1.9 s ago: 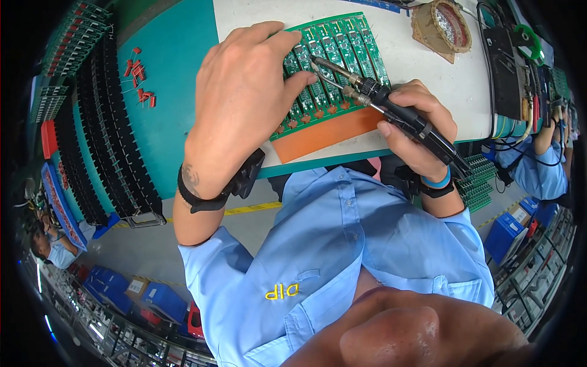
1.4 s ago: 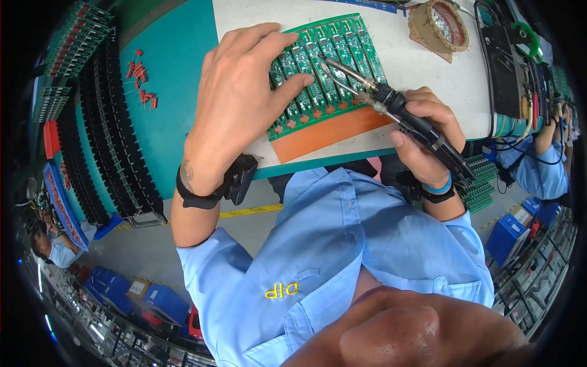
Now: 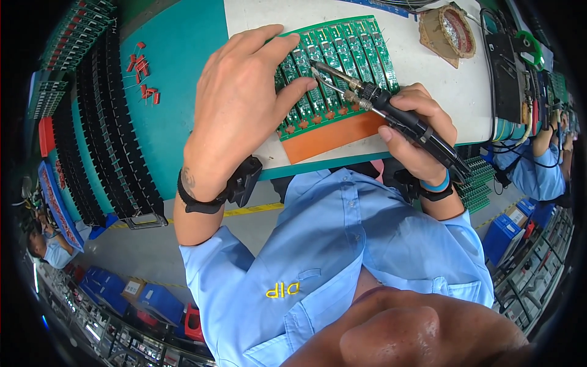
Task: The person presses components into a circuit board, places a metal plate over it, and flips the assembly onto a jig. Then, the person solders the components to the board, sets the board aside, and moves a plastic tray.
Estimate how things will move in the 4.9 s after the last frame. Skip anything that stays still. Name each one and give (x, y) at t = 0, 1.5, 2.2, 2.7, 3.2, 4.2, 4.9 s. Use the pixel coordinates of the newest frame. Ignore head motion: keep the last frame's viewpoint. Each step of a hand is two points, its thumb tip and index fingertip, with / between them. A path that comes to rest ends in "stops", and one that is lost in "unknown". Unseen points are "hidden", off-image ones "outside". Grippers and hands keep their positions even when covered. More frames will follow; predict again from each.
black soldering iron: (391, 110) (382, 113) (476, 95) (383, 117) (371, 114) (380, 117) (363, 115)
right hand: (380, 130)/(392, 101) (370, 130)/(380, 102) (454, 107)/(478, 91) (368, 136)/(379, 105) (360, 132)/(368, 100) (367, 137)/(379, 105) (352, 133)/(359, 101)

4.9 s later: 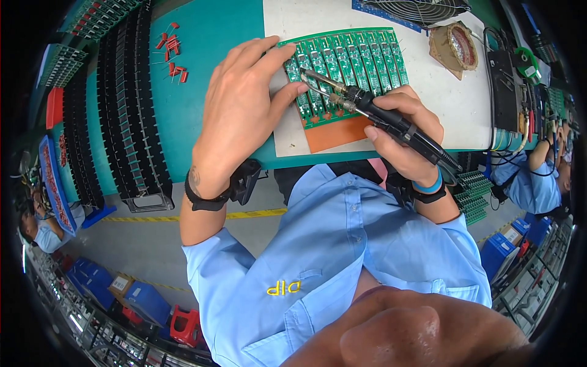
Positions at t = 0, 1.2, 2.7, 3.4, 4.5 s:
black soldering iron: (379, 114) (382, 113) (378, 115) (378, 114) (471, 111)
orange flat plate: (341, 134) (341, 134) (341, 134) (341, 134) (365, 124)
left hand: (293, 85)/(289, 47) (293, 87)/(288, 47) (296, 89)/(290, 48) (297, 89)/(289, 50) (330, 101)/(334, 60)
right hand: (367, 130)/(376, 100) (369, 130)/(379, 100) (369, 129)/(373, 99) (369, 129)/(373, 100) (462, 109)/(475, 94)

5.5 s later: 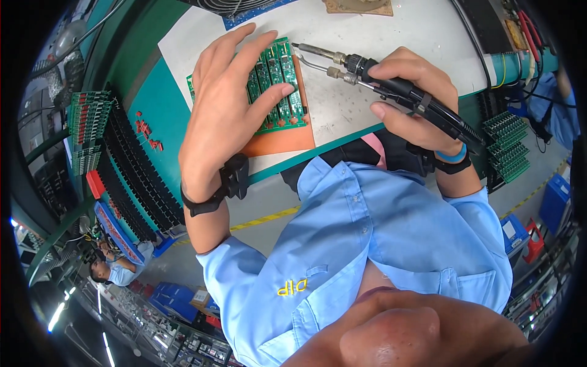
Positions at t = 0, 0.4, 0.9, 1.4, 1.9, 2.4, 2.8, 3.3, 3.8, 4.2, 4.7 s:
black soldering iron: (390, 85) (383, 87) (382, 87) (385, 86) (384, 87) (385, 86) (381, 89) (431, 50) (432, 37) outside outside
left hand: (280, 86)/(271, 43) (283, 87)/(281, 49) stops
right hand: (380, 104)/(374, 70) (376, 103)/(367, 75) (375, 103)/(365, 76) (379, 104)/(371, 73) (376, 105)/(367, 77) (378, 105)/(368, 78) (377, 105)/(367, 76) (403, 76)/(410, 39) (423, 45)/(432, 17) (453, 14)/outside (405, 30)/(348, 26)

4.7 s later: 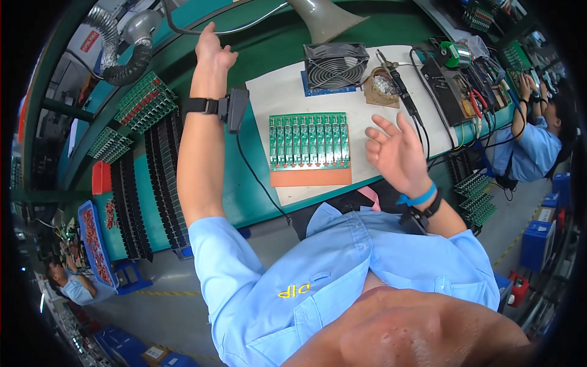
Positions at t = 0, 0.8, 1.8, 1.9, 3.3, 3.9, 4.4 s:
gooseneck desk lamp: (211, 33) (199, 36) hidden hidden (191, 31) (178, 35) (178, 35)
left hand: (210, 23)/(205, 38) (179, 1)/(180, 8) outside/(157, 7) outside/(156, 7) (166, 9)/(143, 16) (315, 67)/(295, 50) (311, 66)/(289, 50)
right hand: (406, 113)/(377, 111) (254, 34)/(268, 20) (229, 13)/(248, 7) (227, 12)/(247, 5) outside (358, 49)/(379, 56) (347, 43)/(358, 50)

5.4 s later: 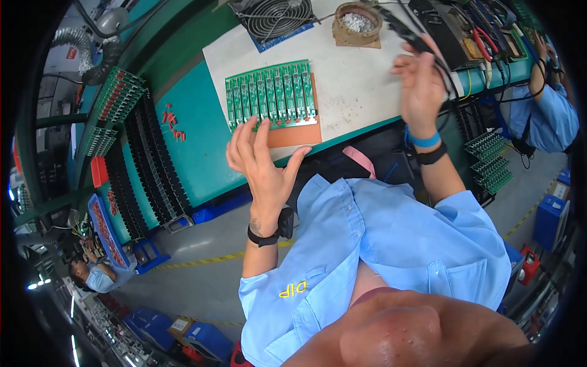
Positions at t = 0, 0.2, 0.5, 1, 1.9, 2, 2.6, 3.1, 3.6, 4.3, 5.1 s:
black soldering iron: (410, 37) (413, 49) (396, 55) (376, 66) (371, 70) (369, 69) (358, 97) (350, 110) (339, 109) (332, 111) (327, 113)
green circuit board panel: (271, 95) (269, 97) (272, 96) (270, 97) (263, 102) (263, 101) (266, 100) (261, 101) stops
orange flat plate: (286, 137) (286, 135) (285, 136) (289, 136) (237, 135) (232, 129) (217, 100) (227, 121) (223, 118) (227, 126) (226, 126)
left hand: (307, 148)/(269, 120) (314, 147)/(276, 121) (313, 149)/(268, 125) (328, 141)/(277, 107) (265, 166)/(217, 149) (254, 165)/(208, 149) (281, 143)/(254, 98) (256, 152)/(222, 127) (246, 149)/(216, 129) (228, 79)/(215, 67) (229, 78)/(215, 68)
right hand: (424, 55)/(414, 35) (424, 66)/(426, 48) (420, 76)/(424, 46) (369, 79)/(371, 55) (375, 84)/(373, 62) (374, 83)/(373, 60) (369, 121)/(363, 94) (367, 137)/(359, 112) (359, 135)/(346, 110) (358, 137)/(344, 112) (353, 138)/(338, 114)

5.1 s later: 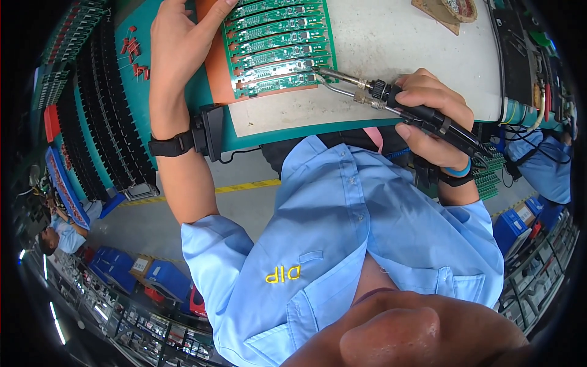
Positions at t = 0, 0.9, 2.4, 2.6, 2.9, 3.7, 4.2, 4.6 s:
black soldering iron: (405, 105) (416, 103) (430, 103) (490, 72) (416, 105) (403, 101) (405, 87) (403, 83)
right hand: (399, 128)/(397, 97) (408, 128)/(410, 94) (417, 129)/(421, 102) (470, 82)/(491, 68) (410, 124)/(419, 93) (399, 121)/(398, 93) (396, 106)/(396, 76) (395, 105)/(393, 75)

